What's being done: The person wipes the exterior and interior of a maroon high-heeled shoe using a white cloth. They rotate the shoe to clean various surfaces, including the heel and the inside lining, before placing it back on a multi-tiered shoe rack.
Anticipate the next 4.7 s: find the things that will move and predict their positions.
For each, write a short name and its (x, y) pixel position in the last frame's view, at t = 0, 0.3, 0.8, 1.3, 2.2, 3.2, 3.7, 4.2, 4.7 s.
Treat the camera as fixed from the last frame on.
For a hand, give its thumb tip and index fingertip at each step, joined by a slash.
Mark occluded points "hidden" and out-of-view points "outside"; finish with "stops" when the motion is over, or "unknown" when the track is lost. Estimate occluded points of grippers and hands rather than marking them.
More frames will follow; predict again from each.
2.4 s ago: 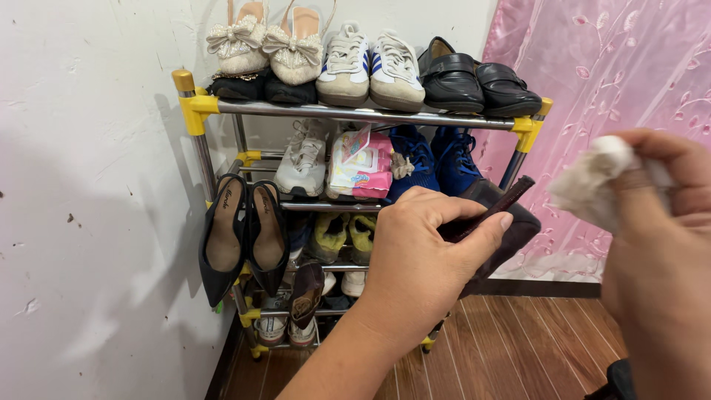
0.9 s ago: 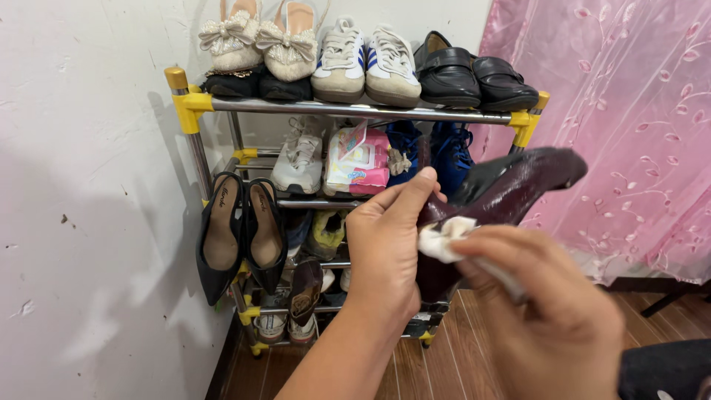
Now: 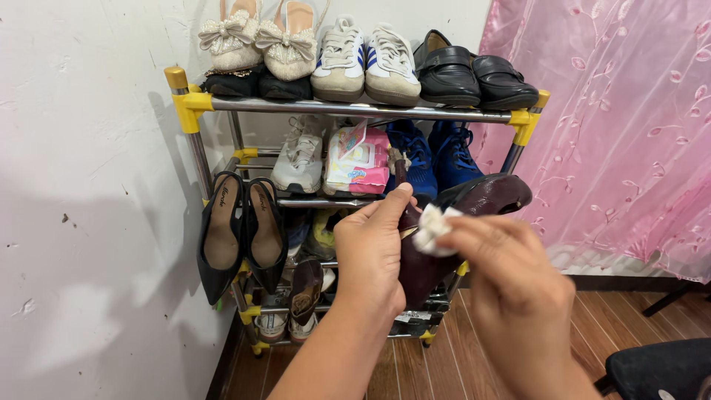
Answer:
maroon high-heeled shoe: (453, 228) (447, 240) (460, 218) (447, 256) (432, 251) (437, 253) (443, 241) (454, 228) (479, 220)
white cleaning cloth: (433, 231) (478, 197) (420, 233) (453, 229) (457, 218) (454, 229) (493, 201) (491, 236) (526, 245)
left hand: (403, 188)/(413, 204) (402, 193)/(409, 208) (398, 194)/(405, 206) (407, 203)/(414, 221) (400, 198)/(409, 215) (401, 199)/(410, 218) (392, 197)/(400, 213) (397, 197)/(410, 209) (426, 210)/(434, 225)
right hand: (473, 253)/(450, 228) (507, 215)/(489, 192) (473, 264)/(441, 225) (485, 258)/(459, 220) (488, 246)/(466, 207) (488, 261)/(471, 221) (534, 236)/(517, 202) (501, 230)/(469, 224) (513, 228)/(505, 215)

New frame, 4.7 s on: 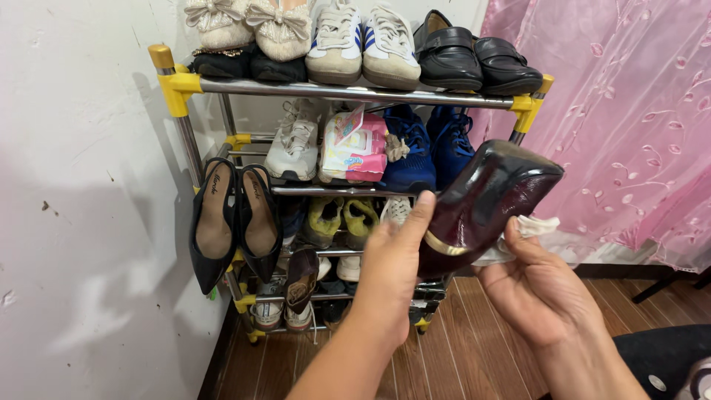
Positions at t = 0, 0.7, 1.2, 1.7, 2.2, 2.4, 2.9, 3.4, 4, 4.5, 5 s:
maroon high-heeled shoe: (480, 209) (504, 183) (518, 153) (457, 216) (510, 201) (433, 230) (423, 261) (428, 245) (423, 236) (405, 255) (406, 223)
white cleaning cloth: (527, 233) (541, 229) (485, 194) (505, 183) (452, 202) (478, 194) (436, 208) (445, 217) (452, 212) (419, 211) (439, 188)
left hand: (425, 199)/(433, 214) (481, 247)/(447, 205) (484, 242)/(451, 212) (475, 246)/(434, 217) (402, 159)/(422, 212) (365, 153)/(395, 213) (379, 163)/(396, 213) (391, 167)/(390, 217) (383, 161)/(376, 216) (380, 157)/(384, 213) (355, 151)/(362, 208)
right hand: (514, 216)/(506, 203) (572, 222)/(554, 211) (488, 250)/(487, 199) (503, 221)/(503, 174) (451, 256)/(434, 208) (478, 235)/(477, 185) (452, 263)/(426, 211) (485, 248)/(465, 211) (496, 238)/(472, 208) (451, 248)/(433, 213) (465, 241)/(449, 195)

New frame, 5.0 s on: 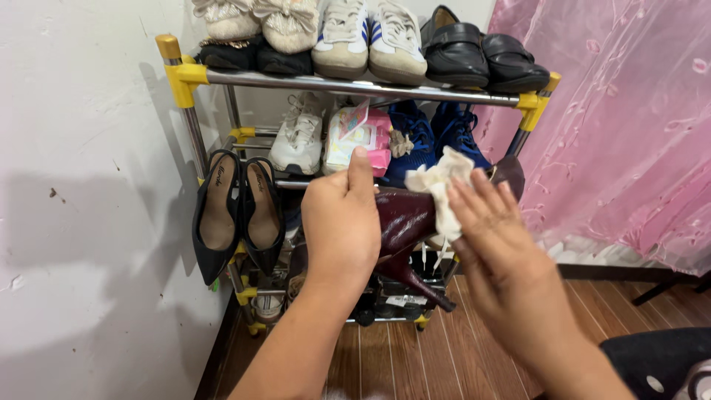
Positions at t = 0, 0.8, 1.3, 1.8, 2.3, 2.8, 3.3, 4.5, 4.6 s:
maroon high-heeled shoe: (411, 220) (433, 218) (433, 220) (424, 235) (409, 235) (403, 235) (411, 253) (405, 241) (401, 261)
white cleaning cloth: (444, 187) (498, 173) (501, 165) (488, 187) (482, 195) (477, 195) (474, 222) (485, 218) (481, 222)
left hand: (363, 147)/(367, 204) (384, 149)/(367, 211) (372, 156)/(363, 215) (362, 166)/(344, 223) (351, 163)/(335, 220) (342, 165)/(340, 221) (352, 155)/(339, 211) (334, 188)/(353, 200) (350, 212)/(366, 228)
right hand: (468, 240)/(455, 193) (510, 215)/(516, 172) (530, 199)/(530, 168) (516, 203)/(510, 181) (510, 215)/(506, 189) (500, 227)/(497, 194) (494, 245)/(479, 225) (464, 289)/(491, 206) (462, 292)/(491, 209)

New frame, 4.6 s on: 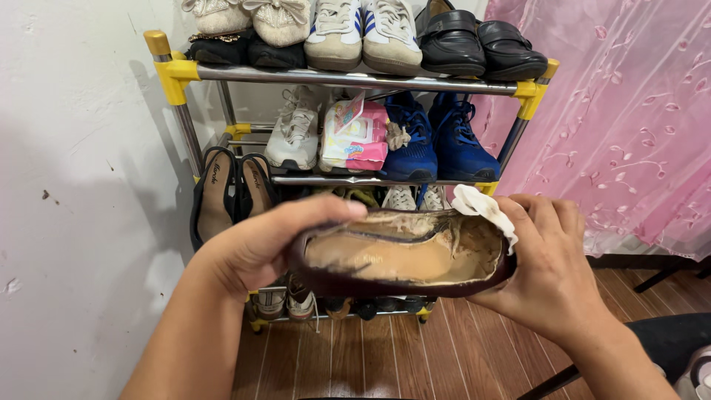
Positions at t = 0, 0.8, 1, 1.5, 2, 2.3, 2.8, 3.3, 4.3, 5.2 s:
maroon high-heeled shoe: (402, 253) (408, 259) (424, 263) (462, 253) (458, 247) (467, 242) (477, 239) (477, 233) (468, 222) (416, 238)
white cleaning cloth: (483, 211) (469, 207) (477, 210) (523, 194) (516, 194) (494, 190) (523, 194) (542, 189) (514, 166) (522, 201)
left hand: (347, 204)/(365, 220) (384, 261)/(383, 270) (407, 268)/(401, 272) (450, 285)/(425, 283) (453, 295)/(429, 284) (465, 294)/(433, 269) (472, 295)/(442, 270) (465, 292)/(441, 254) (462, 278)/(436, 214) (390, 260)/(394, 259)
right hand: (465, 282)/(493, 198) (508, 238)/(486, 196) (504, 217)/(491, 195) (550, 207)/(545, 191) (544, 197)/(541, 188) (523, 194)/(525, 185) (544, 195)/(542, 184) (564, 198)/(556, 183) (554, 185)/(544, 151) (541, 191)/(538, 195)

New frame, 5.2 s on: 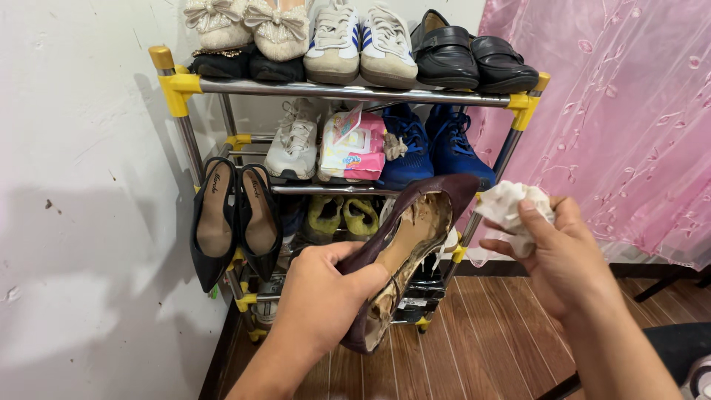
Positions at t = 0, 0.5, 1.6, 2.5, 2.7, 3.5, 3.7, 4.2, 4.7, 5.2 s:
maroon high-heeled shoe: (409, 247) (414, 238) (447, 232) (443, 247) (446, 249) (450, 258) (444, 255) (445, 256) (441, 259) (431, 239)
white cleaning cloth: (513, 210) (518, 192) (554, 183) (543, 185) (556, 185) (562, 185) (520, 192) (519, 193) (510, 196) (497, 205)
left hand: (384, 268)/(388, 268) (401, 269)/(387, 245) (424, 306)/(408, 244) (420, 301)/(407, 250) (421, 297)/(410, 253) (411, 284)/(426, 277) (411, 277)/(424, 273) (412, 276)/(425, 273) (406, 276)/(414, 283) (372, 258)/(388, 267)
right hand: (532, 200)/(529, 204) (529, 195)/(516, 187) (561, 187)/(555, 165) (549, 194)/(549, 174) (556, 187)/(554, 173) (561, 189)/(564, 169) (526, 203)/(528, 182) (528, 207)/(529, 189) (527, 206)/(521, 186) (506, 224)/(500, 197)

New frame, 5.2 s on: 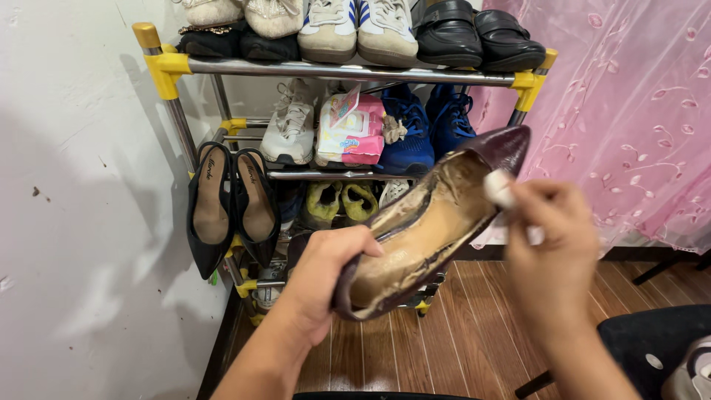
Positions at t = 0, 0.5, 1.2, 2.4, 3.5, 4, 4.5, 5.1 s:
maroon high-heeled shoe: (431, 224) (414, 251) (398, 251) (375, 248) (428, 216) (445, 203) (454, 206) (434, 219)
white cleaning cloth: (500, 189) (515, 146) (508, 133) (452, 215) (493, 152) (544, 142) (557, 148) (500, 165)
left hand: (370, 244)/(387, 254) (345, 253)/(397, 255) (329, 256)/(383, 274) (315, 252)/(365, 266) (405, 273)/(392, 215) (424, 281)/(405, 214) (431, 285)/(409, 209) (406, 291)/(392, 220)
right hand: (509, 209)/(504, 181) (523, 158)/(514, 134) (507, 141)/(506, 119) (479, 230)/(456, 198) (513, 157)/(498, 135) (556, 149)/(548, 126) (567, 154)/(562, 128) (525, 174)/(506, 150)

